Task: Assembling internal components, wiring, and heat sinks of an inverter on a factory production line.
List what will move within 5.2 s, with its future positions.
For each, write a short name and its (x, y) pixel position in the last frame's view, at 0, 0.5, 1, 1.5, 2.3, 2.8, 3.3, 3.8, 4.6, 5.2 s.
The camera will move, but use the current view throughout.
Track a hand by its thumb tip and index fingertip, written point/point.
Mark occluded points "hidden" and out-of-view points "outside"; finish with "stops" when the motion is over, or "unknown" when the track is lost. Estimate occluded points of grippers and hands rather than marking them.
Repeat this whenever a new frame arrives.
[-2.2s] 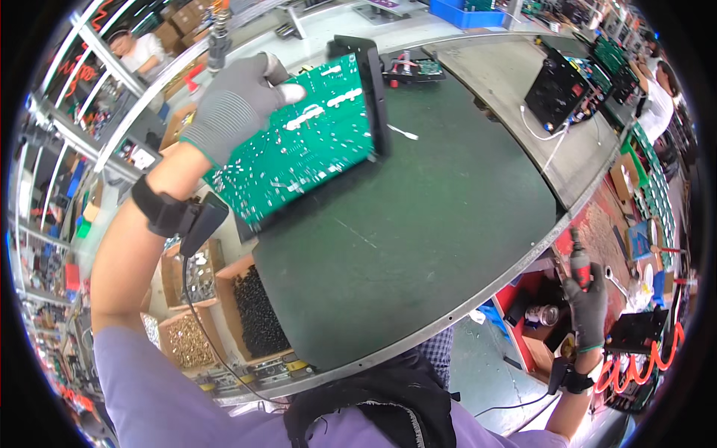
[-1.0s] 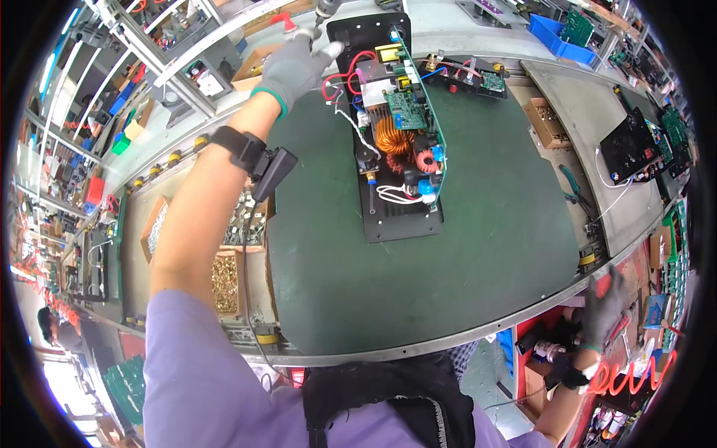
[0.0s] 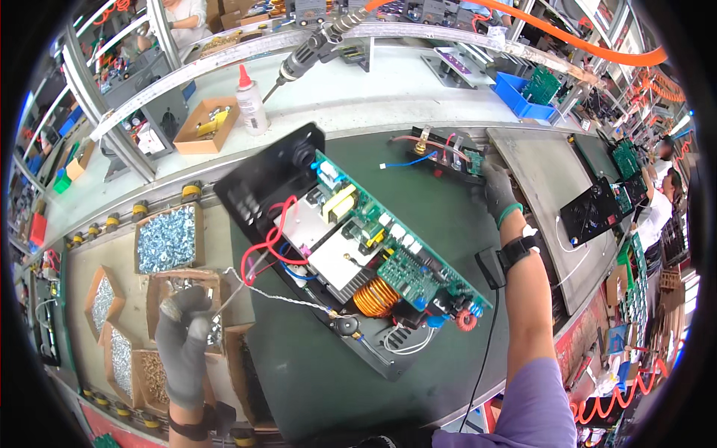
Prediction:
black inverter chassis with green circuit board and copper coil: (345, 249) (345, 249) (345, 249) (345, 249) (345, 249) (345, 249) (345, 249) (345, 249) (366, 266) (372, 267)
black front panel with small circuit board and ribbon cable: (448, 153) (523, 239) (456, 387) (447, 441) outside outside outside (474, 366) (492, 365) (507, 345)
left hand: (200, 319)/(194, 295) (412, 409)/(412, 375) (428, 423)/(436, 410) (402, 416)/(383, 393) (432, 419)/(420, 408) (435, 411)/(425, 402) (411, 442)/(410, 426) (367, 403)/(353, 381) (363, 351)/(358, 351) (367, 353)/(365, 348)
right hand: (474, 165)/(476, 165) (555, 286)/(551, 264) (567, 390)/(541, 370) (529, 420)/(481, 447) (507, 440)/(473, 446) (515, 414)/(481, 434) (517, 408)/(483, 428) (528, 308)/(506, 338) (495, 322)/(476, 329) (502, 337)/(487, 333)

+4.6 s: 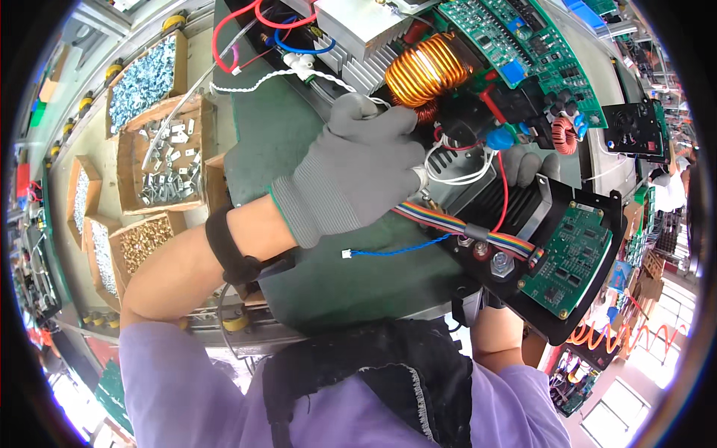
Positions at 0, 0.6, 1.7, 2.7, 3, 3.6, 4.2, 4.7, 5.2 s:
black inverter chassis with green circuit board and copper coil: (409, 67) (416, 70) (437, 72) (451, 92) (444, 83) (443, 78) (437, 90) (445, 93) (458, 95)
black front panel with small circuit board and ribbon cable: (538, 241) (547, 225) (540, 178) (559, 238) (556, 223) (557, 199) (562, 230) (568, 244) (573, 240)
left hand: (394, 185)/(388, 184) (398, 189)/(396, 182) (449, 193)/(443, 185) (452, 204)/(447, 197) (460, 195)/(452, 192) (443, 190)/(446, 183) (434, 200)/(436, 194) (448, 199)/(442, 195) (454, 202)/(446, 200)
right hand: (545, 189)/(527, 189) (537, 214)/(524, 203) (536, 175)/(531, 160) (528, 212)/(503, 191) (524, 221)/(499, 199) (541, 216)/(515, 190) (523, 223)/(489, 195) (520, 224)/(484, 196) (523, 226)/(491, 197)

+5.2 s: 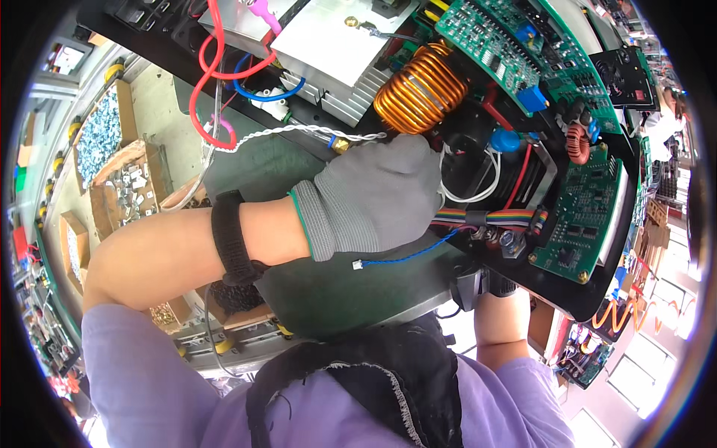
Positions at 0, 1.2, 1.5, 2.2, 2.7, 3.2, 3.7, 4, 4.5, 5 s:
black inverter chassis with green circuit board and copper coil: (392, 76) (387, 60) (397, 58) (400, 55) (406, 56) (403, 57) (406, 56) (416, 93) (342, 77) (341, 84)
black front panel with small circuit board and ribbon cable: (560, 224) (538, 171) (556, 195) (544, 172) (546, 181) (537, 154) (550, 164) (582, 144) (497, 72) (495, 64)
left hand: (411, 197)/(402, 197) (426, 176)/(413, 169) (434, 170)/(418, 166) (429, 175)/(424, 167) (434, 179)/(427, 169) (422, 188)/(426, 171) (200, 15)/(243, 21) (174, 112)/(218, 148) (147, 128)/(169, 136) (117, 82)/(94, 53)
right hand: (498, 213)/(455, 185) (526, 178)/(500, 161) (533, 192)/(512, 173) (529, 159)/(517, 141) (524, 150)/(520, 132) (549, 143)/(534, 122) (447, 209)/(488, 180) (547, 177)/(533, 181) (561, 155)/(512, 104) (558, 75)/(537, 31)

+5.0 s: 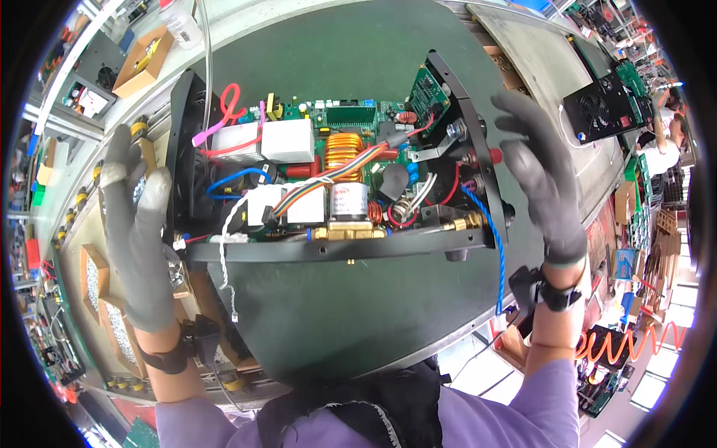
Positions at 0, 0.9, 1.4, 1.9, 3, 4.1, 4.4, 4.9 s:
black inverter chassis with green circuit board and copper coil: (330, 179) (316, 210) (317, 220) (322, 225) (330, 221) (355, 171) (346, 170) (350, 174)
black front panel with small circuit board and ribbon cable: (462, 146) (498, 209) (515, 229) (533, 251) (532, 250) (475, 125) stops
left hand: (151, 175)/(124, 134) (188, 275)/(144, 230) (211, 289)/(150, 246) (206, 290)/(152, 245) (193, 280)/(144, 239) (209, 163)/(203, 128) (220, 159)/(210, 135) (222, 167)/(212, 133)
right hand: (514, 151)/(505, 98) (496, 165)/(476, 94) (514, 208)/(523, 153) (543, 222)/(562, 208) (536, 204)/(556, 179) (469, 36)/(444, 44) (438, 41)/(416, 50) (449, 27)/(411, 44)

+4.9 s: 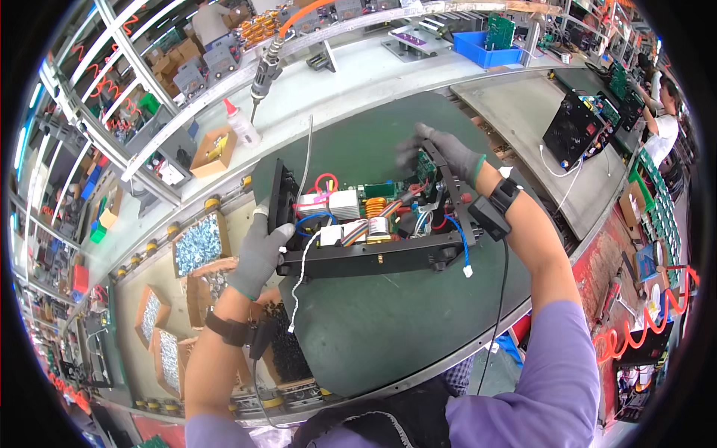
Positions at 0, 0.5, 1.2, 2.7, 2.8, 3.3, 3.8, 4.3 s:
black front panel with small circuit board and ribbon cable: (439, 185) (442, 185) (446, 195) (446, 195) (446, 195) (446, 195) (445, 174) (444, 159)
red and silver pneumatic screwdriver: (611, 298) (611, 298) hidden (436, 361) (434, 360) (445, 360) (477, 329) (480, 324)
small black screw: hidden hidden hidden hidden (373, 313) (401, 315) (457, 254) (458, 251)
left hand: (287, 226)/(279, 206) (265, 220)/(283, 207) (259, 285)/(261, 273) (359, 300)/(371, 306) (362, 297)/(376, 307) (397, 298)/(398, 298) (468, 186)/(477, 167) (472, 195)/(479, 193)
right hand: (421, 118)/(402, 137) (477, 210)/(461, 199) (610, 259)/(614, 253) (427, 381)/(435, 340) (422, 384)/(429, 342) (434, 384)/(440, 345) (467, 322)/(475, 311) (467, 318)/(477, 308)

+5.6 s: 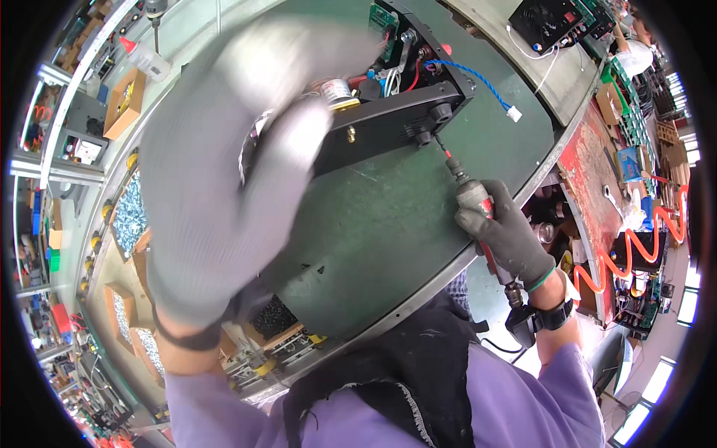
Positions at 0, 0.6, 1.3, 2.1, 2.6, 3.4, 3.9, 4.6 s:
black inverter chassis with green circuit board and copper coil: (350, 112) (350, 112) (350, 112) (350, 112) (302, 113) (298, 111) (295, 108) (280, 118)
black front panel with small circuit board and ribbon cable: (412, 47) (412, 47) (412, 47) (412, 47) (398, 29) (401, 29) (400, 31) (392, 28)
red and silver pneumatic screwdriver: (482, 218) (486, 216) (434, 289) (469, 282) (490, 213) (505, 202) stops
small black screw: (305, 267) (308, 267) (307, 234) (404, 199) (443, 108) (448, 101) (450, 101) hidden
left hand: (295, 100)/(332, 56) (299, 279)/(303, 257) (292, 241)/(302, 229) (377, 197)/(398, 180) (412, 108)/(454, 75) (422, 106)/(449, 82) (423, 110)/(456, 82) (415, 117)/(446, 82)
right hand: (457, 218)/(469, 194) (469, 213)/(478, 178) (427, 327)/(425, 255) (488, 303)/(437, 253) (493, 203)/(470, 183) (486, 203)/(489, 167) (487, 203)/(487, 174) (497, 217)/(502, 161)

